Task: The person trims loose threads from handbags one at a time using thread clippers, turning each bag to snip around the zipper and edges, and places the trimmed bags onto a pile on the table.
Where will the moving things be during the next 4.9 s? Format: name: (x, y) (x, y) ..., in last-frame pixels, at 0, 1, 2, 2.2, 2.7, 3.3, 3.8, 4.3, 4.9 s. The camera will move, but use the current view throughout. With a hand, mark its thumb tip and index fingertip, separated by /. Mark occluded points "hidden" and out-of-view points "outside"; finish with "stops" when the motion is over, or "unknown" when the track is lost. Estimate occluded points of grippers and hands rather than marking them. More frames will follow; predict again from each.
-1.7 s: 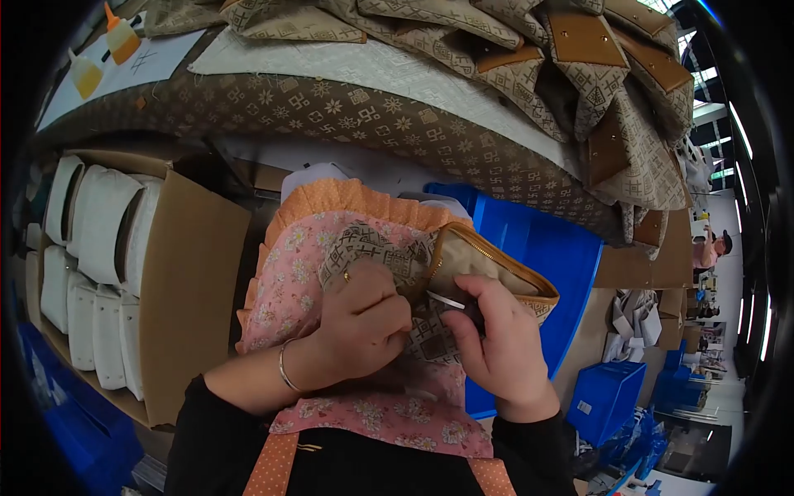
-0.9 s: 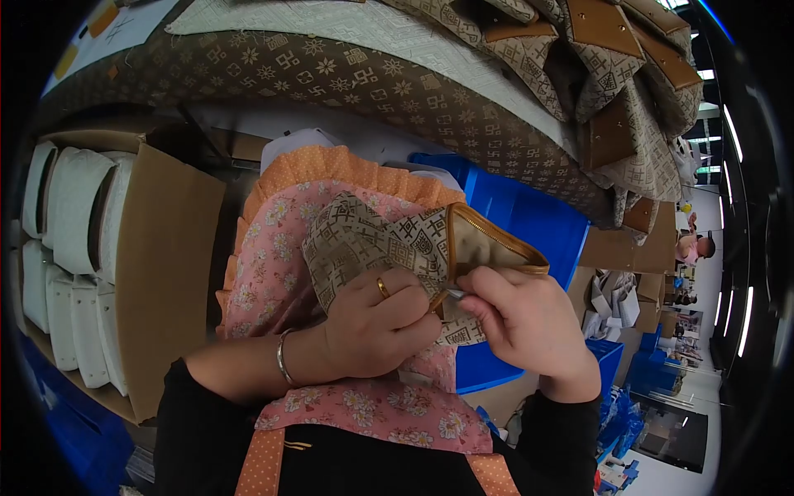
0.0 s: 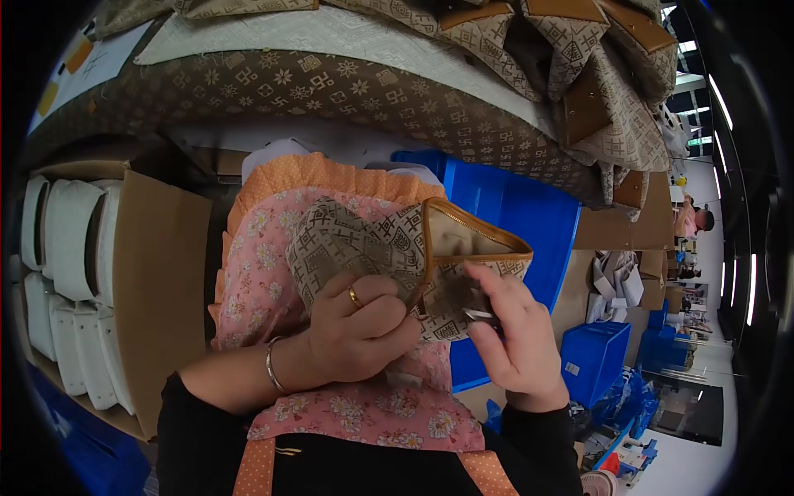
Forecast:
cream patterned handbag with tan trim: hidden hidden (425, 281) (425, 281) (425, 281) (431, 283) (537, 245) (343, 228) (368, 183)
black-handled thread clippers: (481, 316) (540, 262) (704, 130) (649, 221) hidden hidden (512, 298) (561, 319) (471, 229)
left hand: (396, 332)/(399, 327) (390, 321)/(386, 326) (191, 188)/(171, 154) (249, 187)/(246, 163) (299, 204)/(308, 164) (315, 206)/(322, 165) (505, 269)/(502, 203) (225, 209)/(225, 184) (438, 222)/(445, 188)
right hand: (474, 322)/(485, 261) (500, 275)/(521, 250) (724, 124)/(718, 118) (683, 209)/(682, 201) (404, 274)/(404, 265) (406, 270)/(407, 276) (500, 285)/(511, 272) (542, 292)/(561, 276) (458, 247)/(467, 204)

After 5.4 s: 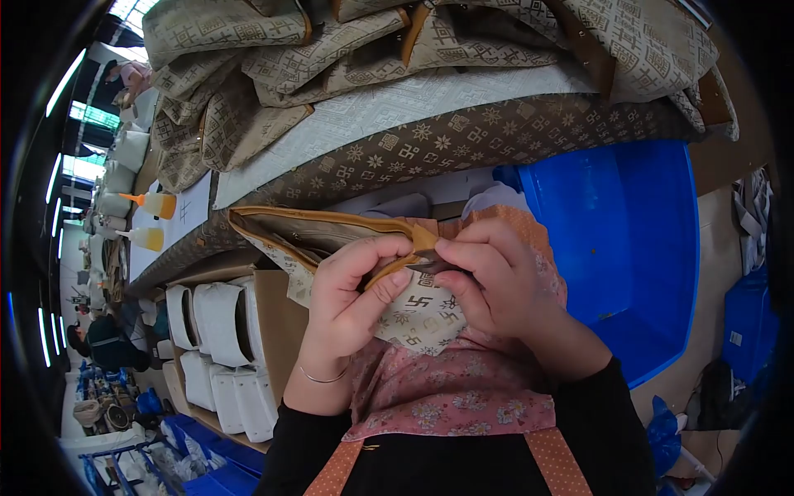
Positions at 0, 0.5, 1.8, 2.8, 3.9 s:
cream patterned handbag with tan trim: (354, 273) (348, 274) (381, 287) (408, 277) (395, 276)
black-handled thread clippers: (437, 260) (434, 265) (480, 306) (474, 300) (495, 312)
left hand: (403, 278)/(403, 250) (399, 281)/(403, 249) (451, 309)/(441, 290) (443, 280)/(438, 282) (464, 286)/(461, 291)
right hand: (438, 283)/(442, 249) (442, 279)/(440, 257) (474, 328)/(464, 295) (472, 313)/(473, 300) (487, 330)/(485, 313)

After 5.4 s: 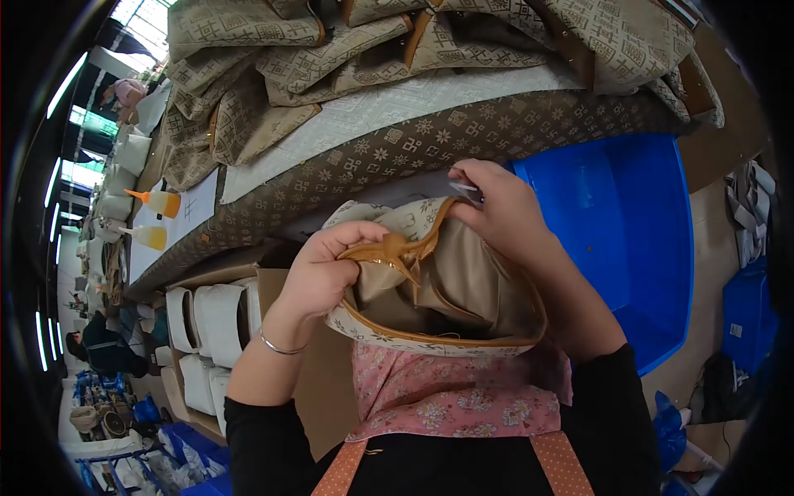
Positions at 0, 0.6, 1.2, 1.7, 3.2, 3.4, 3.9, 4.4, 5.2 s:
cream patterned handbag with tan trim: (428, 279) (383, 281) (382, 292) (382, 292) (379, 293) stops
black-handled thread clippers: (468, 192) (417, 267) (412, 277) (401, 277) (421, 312) (429, 305) (432, 299) (435, 292) (440, 294)
left hand: (354, 280)/(392, 240) (347, 305)/(356, 250) (353, 312)/(357, 266) (361, 309)/(366, 268) (341, 307)/(346, 301) (342, 309)/(347, 300) (379, 316)/(374, 308) (362, 288)/(353, 274) (356, 297)/(346, 276)
right hand: (460, 204)/(460, 175) (398, 274)/(397, 235) (388, 291)/(395, 258) (398, 290)/(391, 262) (404, 319)/(402, 288) (408, 314)/(408, 281) (398, 308)/(397, 278) (389, 314)/(410, 257) (401, 299)/(412, 267)

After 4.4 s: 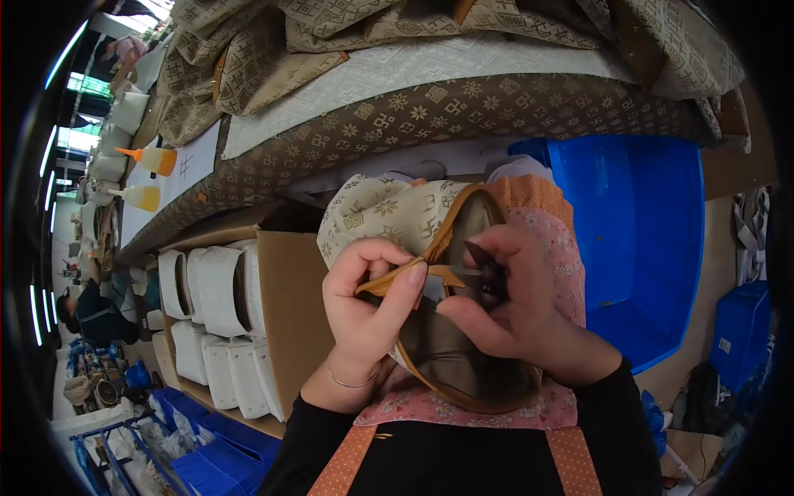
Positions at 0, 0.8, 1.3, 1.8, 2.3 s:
cream patterned handbag with tan trim: (428, 283) (425, 284) (354, 284) (345, 245) (328, 222)
black-handled thread clippers: (478, 277) (481, 279) (520, 266) (387, 109) (349, 79)
left hand: (412, 273)/(399, 254) (395, 280)/(386, 256) (253, 306)/(245, 309) (268, 276)/(264, 274) (309, 263)/(311, 257)
right hand: (443, 308)/(476, 241) (452, 287)/(476, 252) (490, 282)/(492, 259) (384, 100)/(347, 70) (419, 134)/(405, 116)

